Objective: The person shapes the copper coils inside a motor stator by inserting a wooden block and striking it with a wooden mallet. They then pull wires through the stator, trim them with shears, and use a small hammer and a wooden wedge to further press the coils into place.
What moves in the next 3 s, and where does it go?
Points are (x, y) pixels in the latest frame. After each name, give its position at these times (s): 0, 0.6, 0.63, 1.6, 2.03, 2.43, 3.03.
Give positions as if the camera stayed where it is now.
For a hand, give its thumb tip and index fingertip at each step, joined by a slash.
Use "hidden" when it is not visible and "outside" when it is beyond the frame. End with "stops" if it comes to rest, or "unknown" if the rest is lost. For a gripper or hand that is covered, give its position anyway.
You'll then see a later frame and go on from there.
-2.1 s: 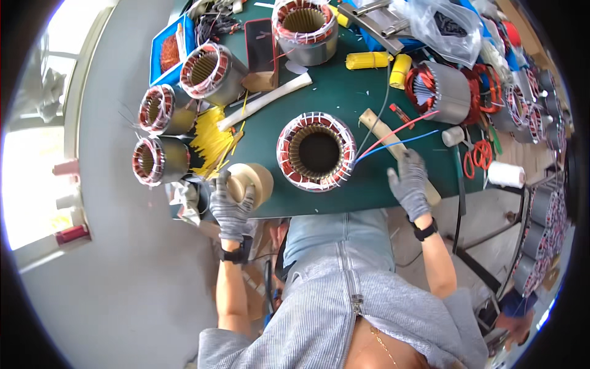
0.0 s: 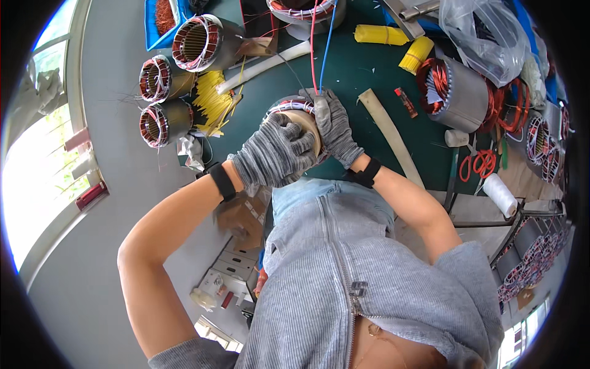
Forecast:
copper-wound stator with red, blue and black leads: (297, 118) (308, 126) (310, 126) (312, 125) (307, 124) (309, 126) (303, 133)
long wooden mallet stick: (394, 138) (392, 133) (396, 134) (349, 145) (408, 121) (346, 159) (351, 150)
left hand: (289, 173)/(301, 154) (298, 160)/(304, 140) (295, 162)/(305, 143) (280, 156)/(293, 156) (275, 160)/(290, 159) (283, 164)/(299, 157) (295, 158)/(305, 146)
right hand: (317, 97)/(304, 93) (383, 137)/(399, 118) (387, 145)/(405, 128) (356, 159)/(373, 145) (394, 140)/(389, 135) (359, 165)/(365, 156) (369, 161)/(369, 162)

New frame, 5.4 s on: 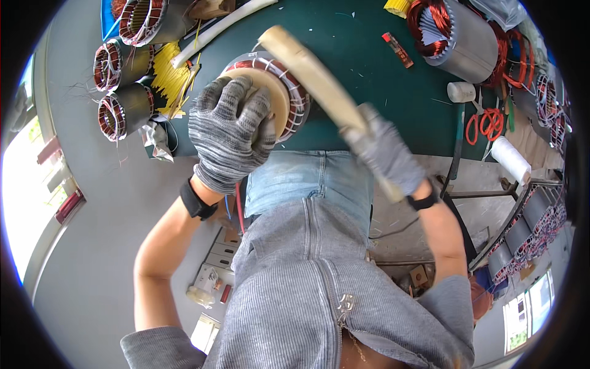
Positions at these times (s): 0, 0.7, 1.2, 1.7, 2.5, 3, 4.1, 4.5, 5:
copper-wound stator with red, blue and black leads: (272, 94) (276, 92) (274, 92) (273, 92) (274, 88) (280, 80) (282, 89) stops
round wooden shaping block: (257, 101) (258, 106) (255, 107) (255, 108) (258, 100) (251, 91) (268, 99) stops
long wooden mallet stick: (339, 106) (409, 82) (347, 84) (323, 112) (320, 119) (396, 103) (357, 101) (371, 88) (346, 95)
left hand: (269, 120)/(268, 98) (264, 142)/(271, 113) (260, 144)/(271, 121) (262, 141)/(274, 119) (266, 104)/(263, 73) (308, 166)/(341, 120) (256, 143)/(271, 121) (260, 143)/(272, 121) (245, 137)/(264, 135)
right hand: (343, 130)/(350, 120) (372, 123)/(373, 114) (354, 105)/(365, 89) (338, 128)/(353, 104) (329, 138)/(344, 119) (389, 121)/(390, 111) (357, 123)/(363, 112) (363, 108)/(358, 101) (344, 106)/(351, 86)

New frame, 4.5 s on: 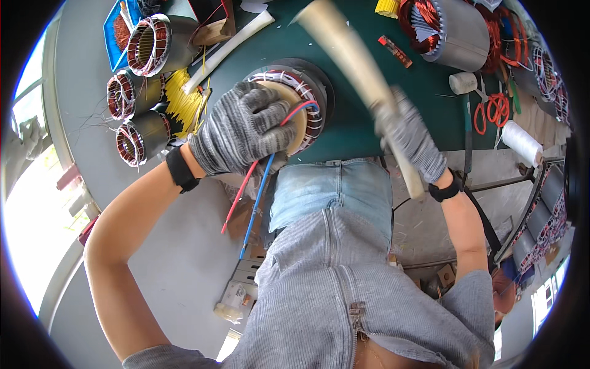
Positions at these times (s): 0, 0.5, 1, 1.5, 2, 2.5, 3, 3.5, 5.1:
copper-wound stator with red, blue and black leads: (289, 101) (291, 101) (292, 106) (303, 103) (292, 108) (294, 105) (292, 102) (291, 107) (264, 123)
long wooden mallet stick: (375, 92) (352, 101) (344, 81) (346, 14) (354, 112) (341, 123) (396, 91) (348, 121) (353, 106)
left hand: (275, 157)/(284, 135) (261, 153)/(278, 150) (244, 162)/(265, 155) (246, 152)/(259, 153) (262, 156)/(278, 147) (279, 148)/(281, 122) (278, 136)/(274, 104) (278, 126)/(267, 100) (293, 118)/(224, 86)
right hand: (369, 113)/(365, 107) (350, 113)/(355, 93) (334, 69)/(345, 63) (318, 74)/(326, 59) (352, 129)/(362, 111) (347, 134)/(354, 120) (368, 119)/(375, 105) (344, 138)/(352, 123) (347, 127)/(360, 115)

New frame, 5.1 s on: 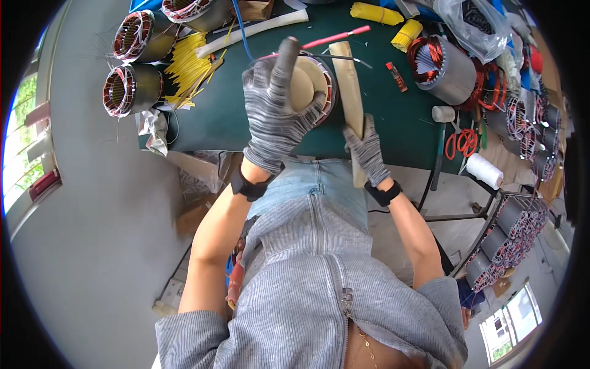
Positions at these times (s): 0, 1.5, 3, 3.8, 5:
copper-wound stator with red, blue and black leads: (304, 88) (296, 90) (298, 103) (301, 105) (300, 88)
round wooden shaping block: (298, 89) (207, 127) stops
long wooden mallet stick: (353, 111) (371, 99) (379, 114) stops
left hand: (318, 98)/(291, 42) (273, 106)/(248, 76) (300, 125)/(305, 116) (300, 127)/(305, 119) (297, 131)/(299, 109)
right hand: (342, 128)/(352, 122) (373, 124)/(387, 107) (337, 116)/(339, 103) (339, 116)/(340, 104) (349, 89)/(351, 72)

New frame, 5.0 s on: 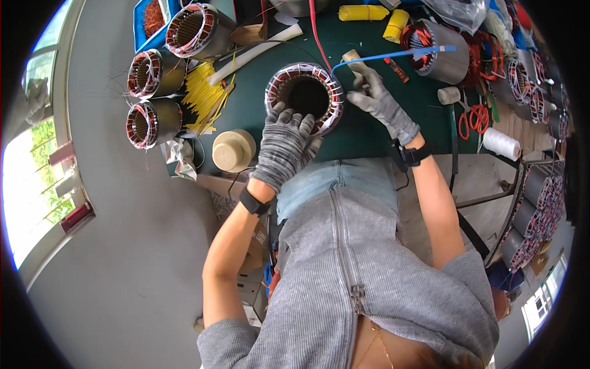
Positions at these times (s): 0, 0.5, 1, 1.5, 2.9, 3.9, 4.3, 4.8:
copper-wound stator with red, blue and black leads: (304, 100) (310, 104) (321, 109) (326, 107) (325, 105) (311, 103) stops
left hand: (311, 139)/(309, 119) (321, 103)/(318, 87) (323, 79)/(321, 78) (311, 97)/(310, 95) (288, 108)/(272, 77) (309, 134)/(312, 118) (308, 143)/(308, 121) (309, 147)/(307, 125)
right hand: (351, 91)/(351, 75) (321, 57)/(315, 47) (322, 107)/(313, 89) (317, 106)/(303, 82) (329, 84)/(318, 75) (333, 100)/(327, 94) (333, 114)/(328, 110) (333, 120)/(330, 118)

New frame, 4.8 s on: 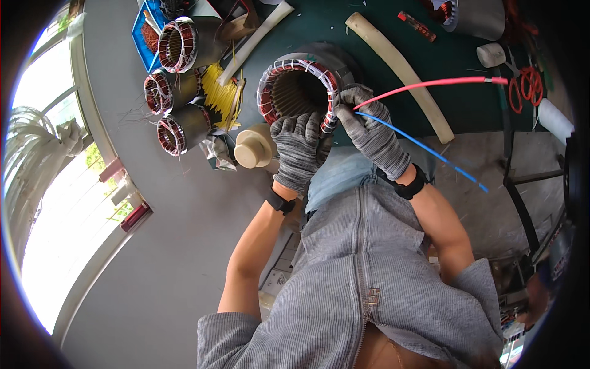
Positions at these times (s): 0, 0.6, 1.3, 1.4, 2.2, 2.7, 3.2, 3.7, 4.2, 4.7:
copper-wound stator with red, blue and black leads: (301, 93) (299, 92) (300, 91) (303, 89) (298, 92) (302, 95) (295, 101) stops
left hand: (327, 136)/(317, 113) (337, 122)/(326, 102) (342, 121)/(328, 102) (333, 111)/(324, 93) (326, 90)/(325, 81) (320, 143)/(313, 119) (289, 142)/(302, 127) stops
right hand: (339, 108)/(336, 105) (343, 105)/(340, 102) (352, 80)/(350, 79) (345, 79)/(347, 80) (333, 101)/(330, 87) (353, 62)/(346, 56) (337, 64)/(329, 56) (335, 68)/(328, 60) (319, 70)/(321, 62) (336, 75)/(329, 70)

